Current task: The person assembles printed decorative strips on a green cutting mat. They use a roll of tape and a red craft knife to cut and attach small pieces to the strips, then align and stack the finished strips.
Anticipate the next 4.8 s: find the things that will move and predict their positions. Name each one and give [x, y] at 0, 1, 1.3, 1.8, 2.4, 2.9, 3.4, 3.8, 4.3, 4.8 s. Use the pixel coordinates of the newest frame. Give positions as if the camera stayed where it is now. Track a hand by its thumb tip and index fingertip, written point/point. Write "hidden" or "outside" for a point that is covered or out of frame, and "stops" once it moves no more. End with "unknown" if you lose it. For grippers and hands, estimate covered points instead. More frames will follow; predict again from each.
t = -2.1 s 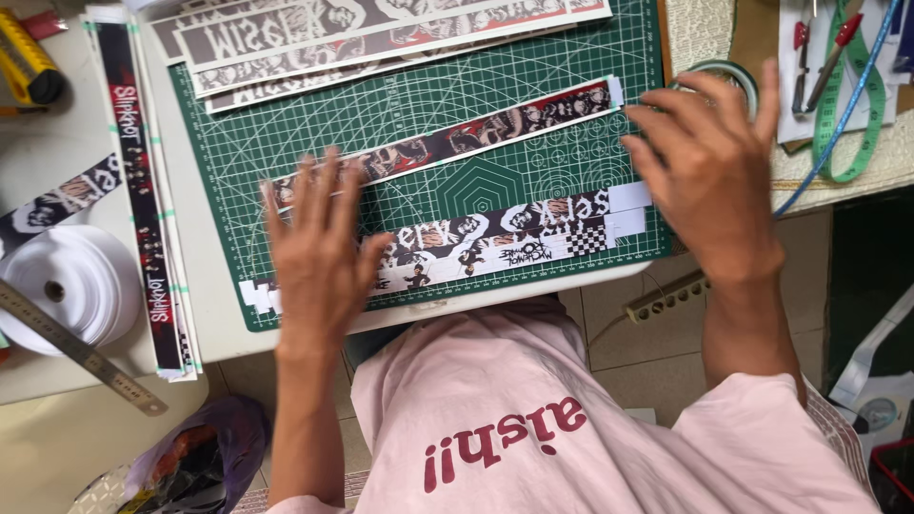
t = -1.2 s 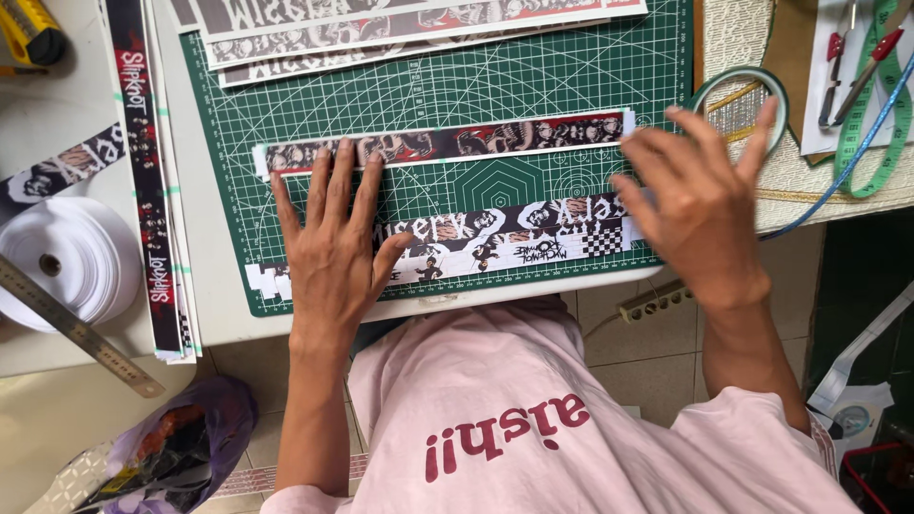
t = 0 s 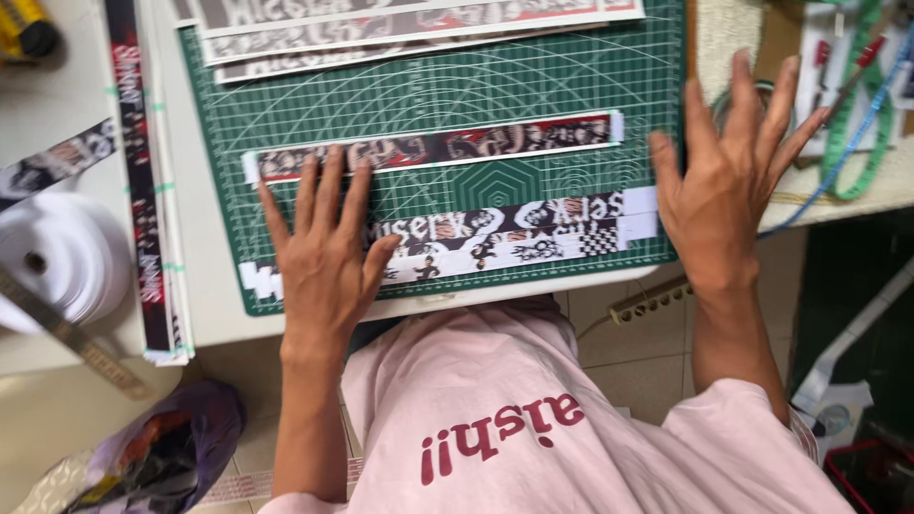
green tape roll: [751, 117] [587, 167] [506, 171] [494, 177] [498, 180] [518, 250] [520, 288] [526, 319] [554, 377] [522, 349]
red-handled thread snips: [840, 74] [840, 74] [840, 74] [840, 74] [840, 74] [840, 74] [840, 74] [840, 74] [840, 74] outside
left hand: [406, 231]/[360, 160] [580, 261]/[514, 75] [555, 253]/[481, 65] [542, 215]/[465, 105] [543, 216]/[481, 107] [567, 298]/[537, 165] [559, 345]/[548, 188] [554, 362]/[555, 206] [559, 421]/[570, 281] [536, 389]/[537, 247]
right hand: [658, 135]/[687, 94] [601, 229]/[618, 211] [556, 235]/[569, 190] [522, 208]/[541, 163] [539, 198]/[561, 181] [552, 203]/[572, 189] [547, 198]/[566, 196] [544, 230]/[563, 219] [692, 249]/[654, 208] outside

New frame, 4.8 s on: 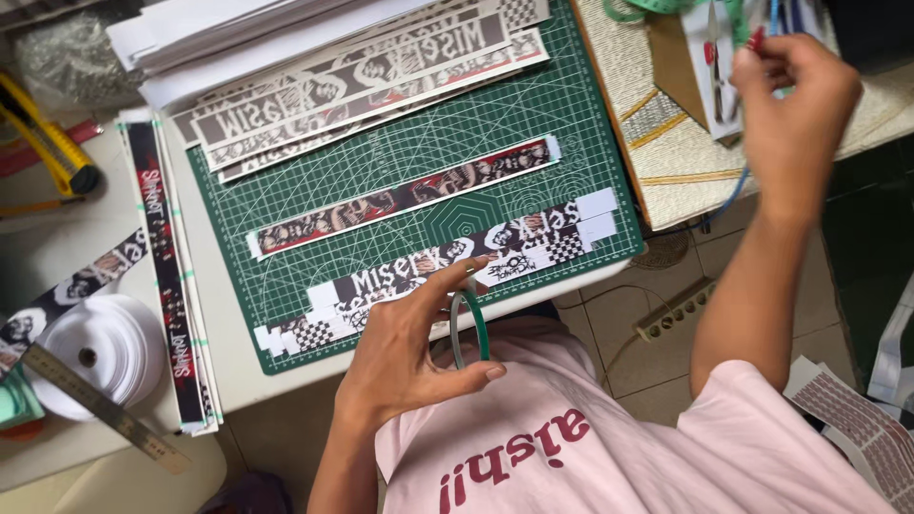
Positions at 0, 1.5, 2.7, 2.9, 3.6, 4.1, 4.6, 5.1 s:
green tape roll: [470, 331] [416, 329] [437, 338] [427, 326] [429, 318] [438, 329] [439, 330] [420, 332]
red-handled thread snips: [731, 64] [529, 248] [495, 267] [496, 259] [498, 244] [499, 238] [496, 235] [471, 273]
left hand: [498, 371]/[477, 257] [469, 349]/[436, 238] [481, 372]/[467, 252] [478, 363]/[447, 238] [493, 354]/[438, 244] [488, 359]/[456, 260] [487, 366]/[457, 261] [469, 358]/[439, 250]
right hand: [733, 56]/[743, 54] [539, 243]/[495, 233] [489, 277]/[486, 275] [493, 266]/[487, 261] [472, 269]/[470, 259] [472, 263]/[470, 248] [469, 263]/[462, 249] [477, 271]/[489, 280]

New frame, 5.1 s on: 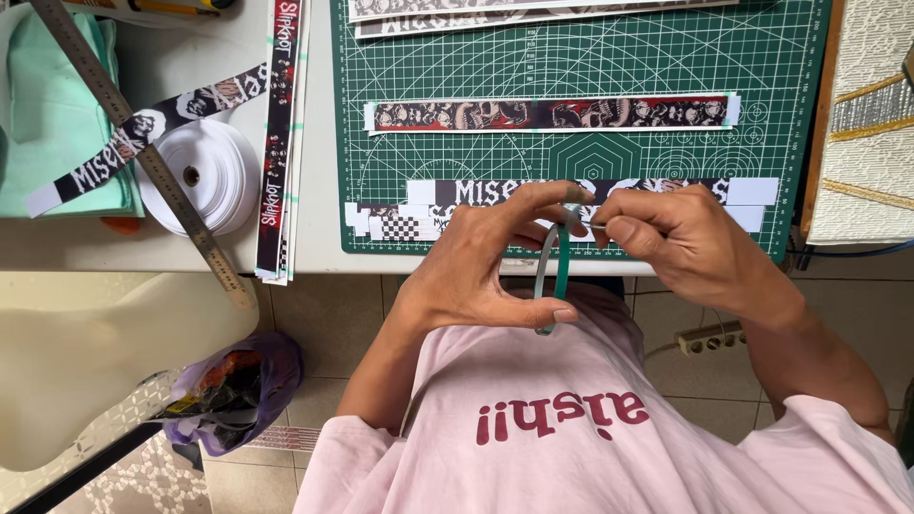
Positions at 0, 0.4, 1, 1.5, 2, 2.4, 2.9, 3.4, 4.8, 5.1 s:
green tape roll: [553, 276] [555, 278] [556, 245] [603, 252] [738, 160] outside outside [911, 99] stops
red-handled thread snips: [614, 227] [607, 230] [655, 235] [667, 287] [761, 225] [907, 162] outside outside hidden hidden
left hand: [571, 317]/[581, 187] [571, 320]/[583, 188] [585, 282]/[549, 152] [589, 299]/[547, 178] [560, 271]/[526, 181] [565, 267]/[537, 186] [572, 270]/[556, 199] [622, 272]/[599, 175] [660, 217]/[638, 135] [656, 211]/[627, 131]
right hand: [612, 226]/[609, 239] [598, 233]/[604, 244] [614, 265]/[605, 229] [645, 303]/[643, 274] [740, 221]/[756, 206] [867, 183]/[897, 159] outside/[903, 154] [695, 188]/[702, 161] [613, 82]/[619, 61] [593, 85]/[605, 77]

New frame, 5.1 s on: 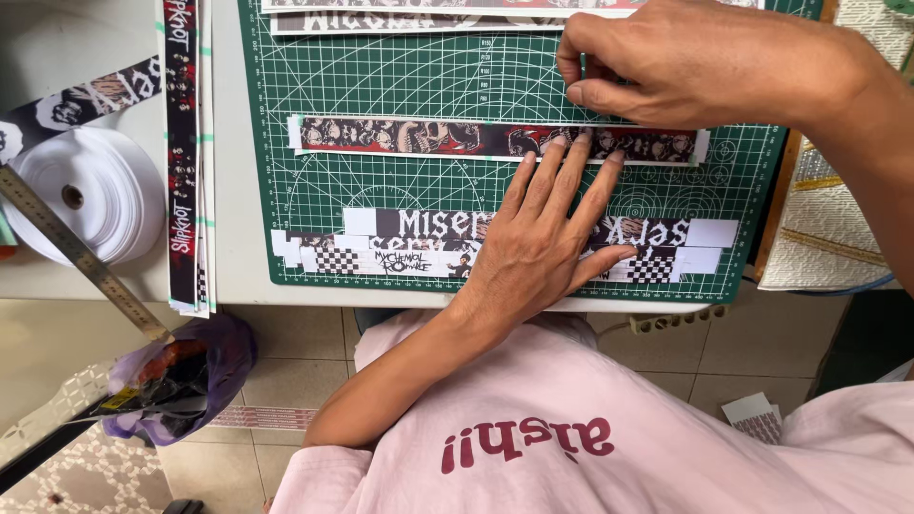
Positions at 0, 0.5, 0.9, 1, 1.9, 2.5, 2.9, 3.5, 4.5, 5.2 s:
left hand: [638, 250]/[616, 155] [639, 255]/[607, 158] [642, 265]/[599, 171] [642, 266]/[598, 172] [641, 265]/[593, 177] [646, 280]/[594, 169] [647, 283]/[594, 175] [650, 282]/[596, 174] [647, 273]/[597, 175] [501, 260]/[441, 188]
right hand: [582, 92]/[597, 77] [574, 93]/[584, 79] [570, 94]/[583, 83] [572, 95]/[586, 83] [561, 97]/[579, 84] [590, 114]/[595, 77] [598, 122]/[608, 71] [599, 118]/[607, 60] [644, 152]/[635, 117] [562, 191]/[561, 159]

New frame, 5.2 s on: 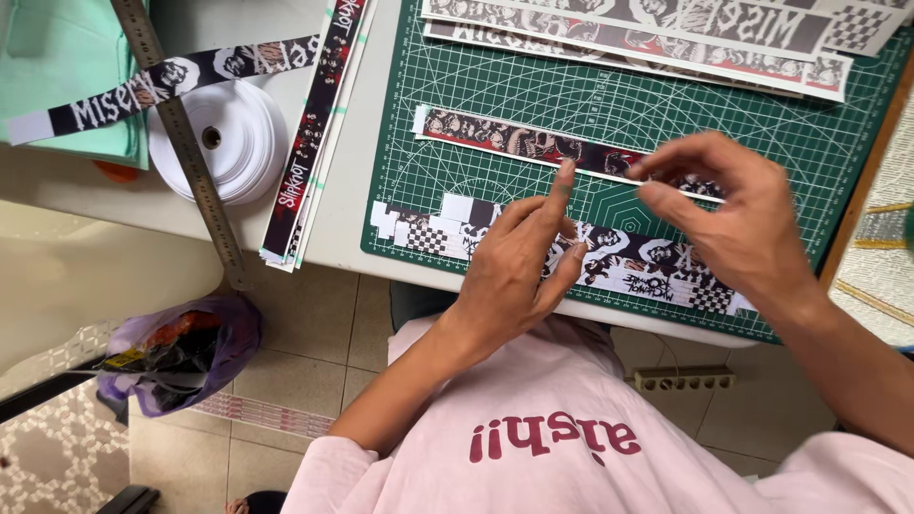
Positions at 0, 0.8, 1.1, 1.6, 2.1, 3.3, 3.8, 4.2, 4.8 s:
left hand: [582, 247]/[560, 165] [530, 185]/[494, 128] [554, 202]/[514, 141] [559, 206]/[520, 146] [567, 238]/[525, 159] [575, 251]/[522, 155] [576, 249]/[519, 155] [576, 250]/[520, 155] [577, 251]/[515, 147]
right hand: [645, 197]/[647, 172] [586, 110]/[607, 72] [534, 109]/[539, 74] [510, 91]/[518, 73] [501, 86]/[513, 73] [522, 119]/[527, 74] [520, 115]/[527, 64] [521, 117]/[527, 67] [524, 112]/[535, 68]

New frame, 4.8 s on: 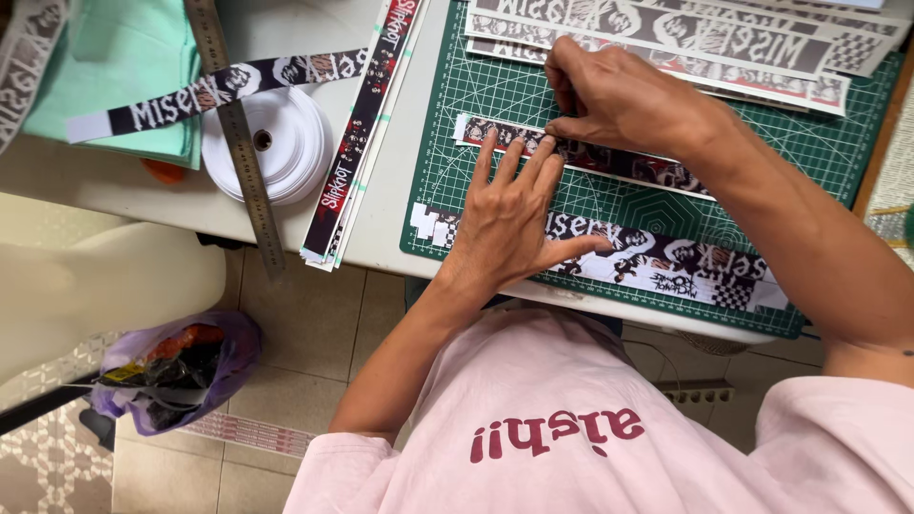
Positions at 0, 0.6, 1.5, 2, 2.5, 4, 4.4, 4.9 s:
red and black skull-print strip: [607, 160] [619, 159] [610, 171] [625, 173] [610, 162] [659, 183] [652, 185] [645, 180]
left hand: [610, 253]/[547, 157] [587, 240]/[548, 142] [513, 135]/[507, 101] [650, 140]/[670, 114] [602, 40]/[598, 34] [724, 195]/[713, 191] [721, 195]/[715, 193] [713, 195]/[708, 195]
right hand: [555, 126]/[568, 87] [778, 185]/[786, 175] [762, 232]/[789, 191] [762, 226]/[789, 197] [766, 219]/[777, 201] [799, 236]/[825, 203] [750, 218]/[782, 191] [730, 205]/[738, 202]

